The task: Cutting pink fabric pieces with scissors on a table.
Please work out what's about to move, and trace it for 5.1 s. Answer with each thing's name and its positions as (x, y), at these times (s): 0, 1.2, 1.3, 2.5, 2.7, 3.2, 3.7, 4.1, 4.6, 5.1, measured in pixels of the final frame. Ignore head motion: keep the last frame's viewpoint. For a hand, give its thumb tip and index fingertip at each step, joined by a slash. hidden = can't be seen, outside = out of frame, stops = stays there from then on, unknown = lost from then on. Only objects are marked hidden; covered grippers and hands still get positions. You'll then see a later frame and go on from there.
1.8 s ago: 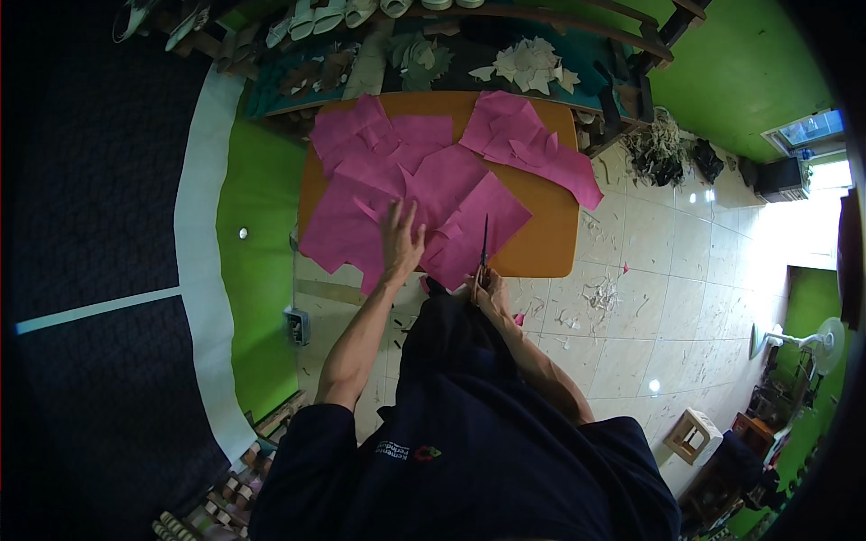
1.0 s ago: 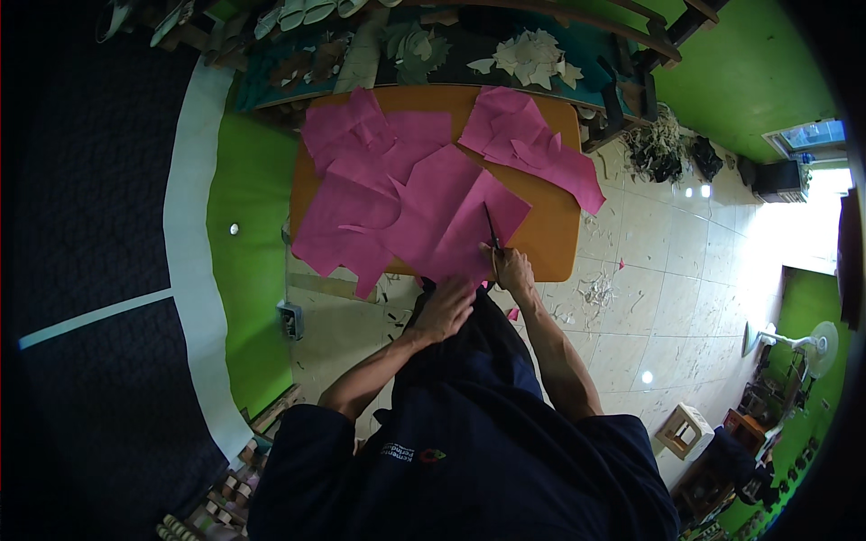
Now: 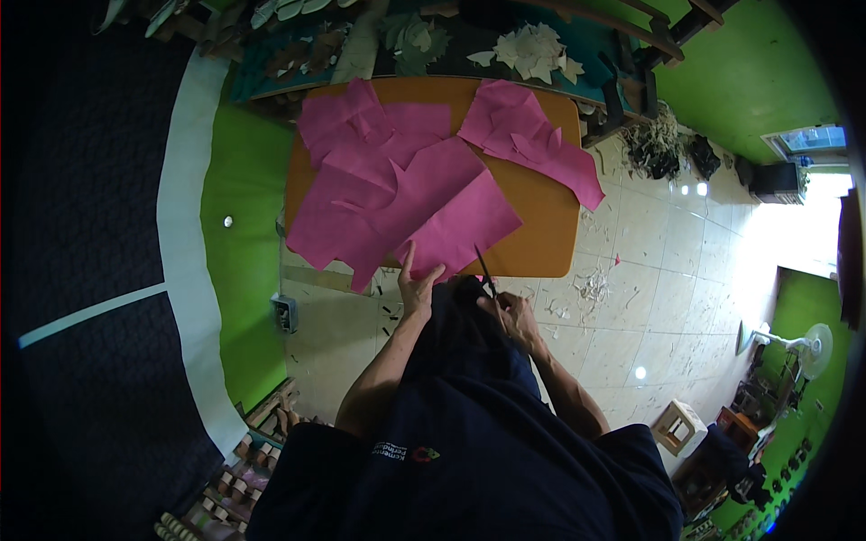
black scissors: (490, 284) (486, 305) (486, 305) (487, 294) (485, 294) (482, 301) (458, 283) (456, 280) (461, 280) (486, 291)
pink fabric piece: (451, 210) (456, 222) (456, 221) (461, 228) (458, 227) (453, 229) (446, 244) (445, 245) (444, 245) (461, 238)
left hand: (444, 267)/(420, 243) (461, 294)/(448, 269) (461, 294)/(447, 269) (464, 299)/(451, 272) (461, 300)/(448, 272) (438, 288)/(427, 264) (416, 292)/(411, 259) (406, 289)/(407, 253) (407, 282)/(410, 252) (440, 277)/(445, 236)
right hand: (484, 302)/(496, 309) (477, 313)/(483, 338) (478, 313)/(484, 339) (480, 297)/(490, 325) (479, 301)/(492, 327) (490, 306)/(484, 329) (466, 277)/(466, 313) (456, 285)/(476, 300) (465, 292)/(493, 296) (500, 302)/(501, 322)

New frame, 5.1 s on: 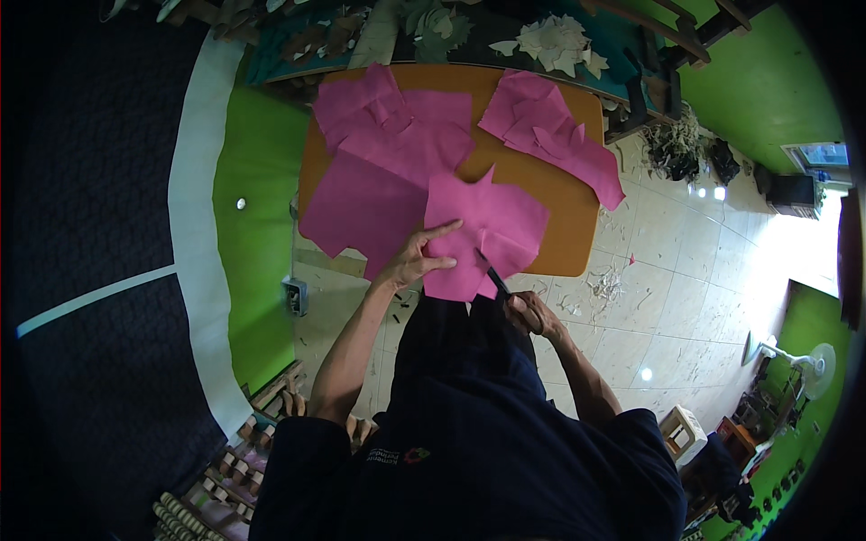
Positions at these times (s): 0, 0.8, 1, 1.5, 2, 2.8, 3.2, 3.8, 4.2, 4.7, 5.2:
black scissors: (499, 285) (480, 281) (485, 294) (486, 295) (476, 273) (476, 274) (480, 270) (476, 264) (481, 264) (452, 277) (444, 278)
pink fabric piece: (476, 230) (468, 231) (470, 231) (471, 231) (465, 229) (463, 229) (456, 244) (453, 235) (449, 232) (443, 243) (444, 240)
left hand: (453, 269)/(460, 228) (458, 284)/(448, 257) (459, 285)/(449, 257) (460, 286)/(450, 258) (454, 286)/(444, 256) (442, 269)/(433, 246) (435, 282)/(431, 244) (418, 265)/(431, 228) (422, 256)/(430, 224) (426, 276)/(424, 246) (421, 277)/(421, 249)
right hand: (513, 299)/(513, 318) (483, 292)/(477, 319) (475, 293)/(476, 317) (473, 294)/(477, 316) (476, 284)/(477, 309) (481, 283)/(483, 311) (492, 267)/(485, 299) (482, 269)/(501, 289) (483, 273)/(500, 287) (465, 285)/(442, 315) (444, 286)/(421, 301)

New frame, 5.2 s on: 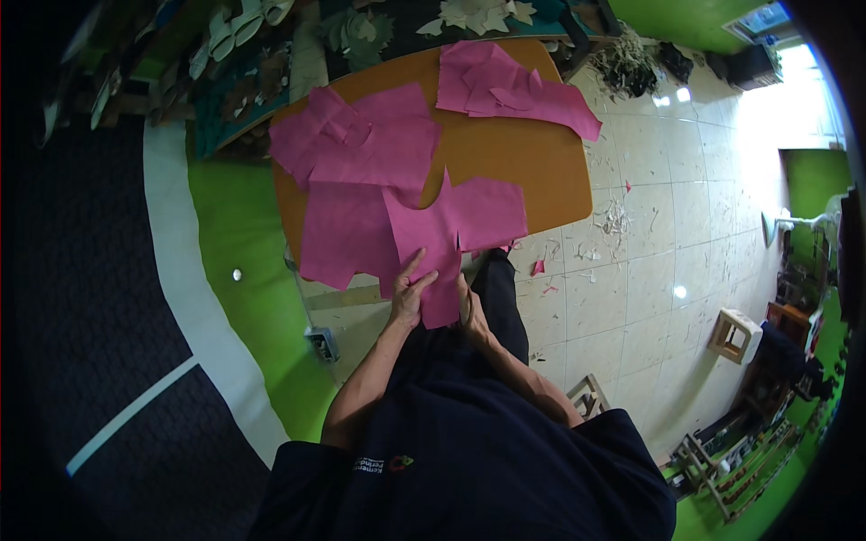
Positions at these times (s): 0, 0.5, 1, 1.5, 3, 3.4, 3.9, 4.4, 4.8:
black scissors: (460, 268) (460, 269) (456, 261) (463, 263) (494, 179) (502, 182) (449, 213) (441, 235) (453, 228)
pink fabric piece: (447, 231) (449, 230) (444, 228) (438, 231) (427, 166) (429, 174) (426, 204) (427, 206) (420, 210)
left hand: (437, 275)/(428, 249) (436, 274)/(427, 249) (433, 274)/(425, 247) (419, 266)/(412, 240) (407, 201)/(408, 160) (404, 200)/(409, 161) (415, 240)/(398, 209) (397, 221)/(360, 182) (417, 221)/(428, 168)
right hand: (463, 276)/(446, 299) (456, 276)/(443, 296) (455, 264)/(444, 291) (473, 268)/(457, 295) (516, 167)/(519, 211) (511, 192)/(528, 205) (464, 204)/(461, 249) (450, 231)/(465, 262) (469, 234)/(479, 260)

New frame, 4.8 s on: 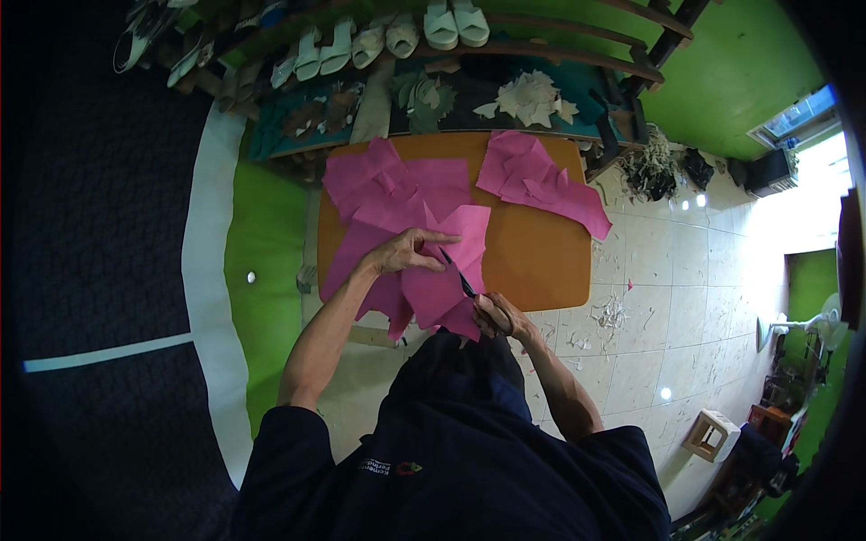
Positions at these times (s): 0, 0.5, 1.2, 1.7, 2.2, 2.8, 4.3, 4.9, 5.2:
black scissors: (468, 289) (475, 283) (469, 275) (469, 265) (479, 246) (488, 270) (528, 289) (538, 298) (536, 298)
pink fabric piece: (445, 268) (454, 256) (460, 253) (453, 254) (447, 246) (372, 254) (462, 148) (475, 155) (483, 156)
left hand: (441, 276)/(460, 235) (451, 266)/(471, 222) (453, 260)/(463, 213) (456, 265)/(449, 199) (424, 262)/(416, 207) (350, 260)/(332, 233) (514, 232)/(492, 104) (517, 238)/(497, 118) (524, 233)/(505, 116)
right hand: (481, 297)/(483, 322) (485, 295)/(481, 315) (471, 295)/(477, 315) (472, 279)/(483, 305) (452, 280)/(471, 271) (477, 282)/(490, 292) (504, 321)/(514, 303) (501, 334)/(526, 322) (503, 332)/(523, 325)

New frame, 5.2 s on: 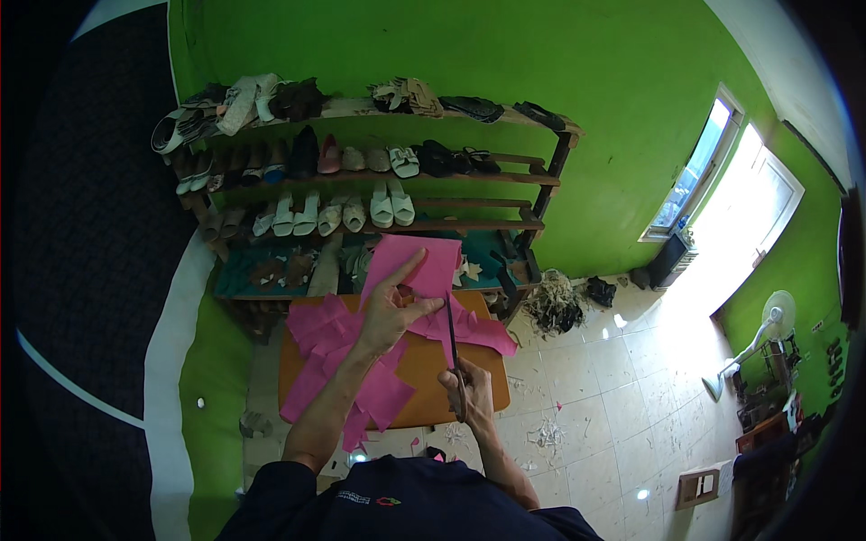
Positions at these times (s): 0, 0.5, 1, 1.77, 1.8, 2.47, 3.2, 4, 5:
black scissors: (455, 357) (452, 355) (450, 346) (440, 429) (439, 434) (438, 441) (436, 441) (437, 433) (437, 418)
pink fabric piece: (414, 270) (412, 276) (420, 279) (445, 377) (442, 384) (436, 399) (437, 399) (442, 400) (446, 397)
left hand: (438, 307)/(423, 251) (437, 318)/(421, 260) (439, 317)/(426, 266) (436, 402)/(434, 384) (434, 411)/(432, 394) (431, 430)/(422, 416) (429, 430)/(421, 414) (430, 421)/(422, 406) (430, 404)/(420, 388)
right hand: (437, 374)/(452, 386) (435, 368)/(451, 385) (438, 360)/(446, 377) (436, 426)/(436, 448) (434, 434)/(435, 457) (435, 441)/(432, 466) (431, 439)/(429, 463) (433, 433)/(434, 460) (432, 418)/(433, 444)

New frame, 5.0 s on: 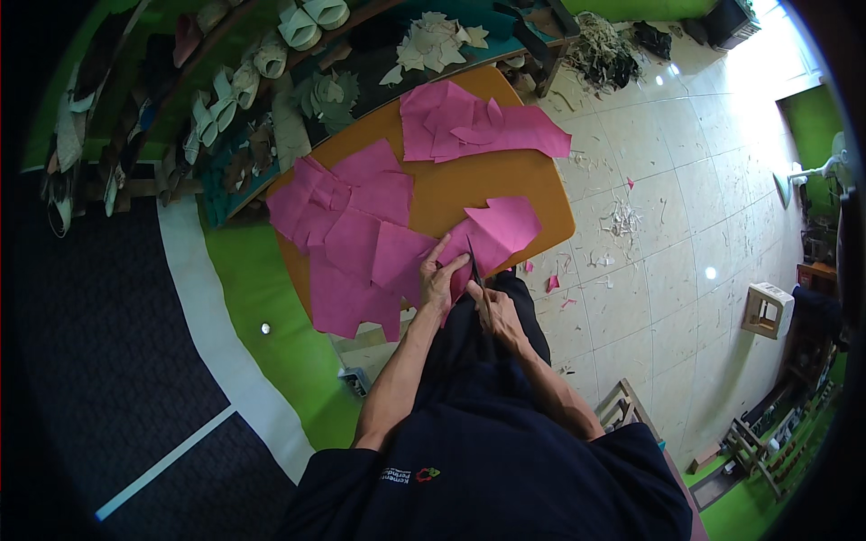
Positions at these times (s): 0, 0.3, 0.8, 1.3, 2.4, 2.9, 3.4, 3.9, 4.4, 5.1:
black scissors: (479, 279) (481, 279) (481, 273) (482, 276) (484, 262) (479, 255) (480, 254) (484, 251) (482, 244) (504, 217)
pink fabric piece: (487, 238) (487, 236) (486, 238) (478, 235) (464, 227) (460, 231) (456, 225) (466, 221) stops
left hand: (467, 258)/(451, 233) (465, 255)/(452, 229) (467, 253)/(450, 223) (461, 253)/(444, 218) (446, 230)/(427, 208) (450, 226)/(431, 203) (450, 229)/(432, 201) (457, 234)/(438, 203) (464, 241)/(449, 207) (450, 249)/(428, 219)
right hand: (471, 286)/(483, 313) (473, 284)/(489, 311) (471, 279)/(484, 304) (476, 284)/(490, 310) (474, 276)/(499, 293) (470, 268)/(500, 285) (473, 268)/(501, 289) (473, 262)/(504, 283) (470, 256)/(495, 272) (479, 262)/(492, 241)

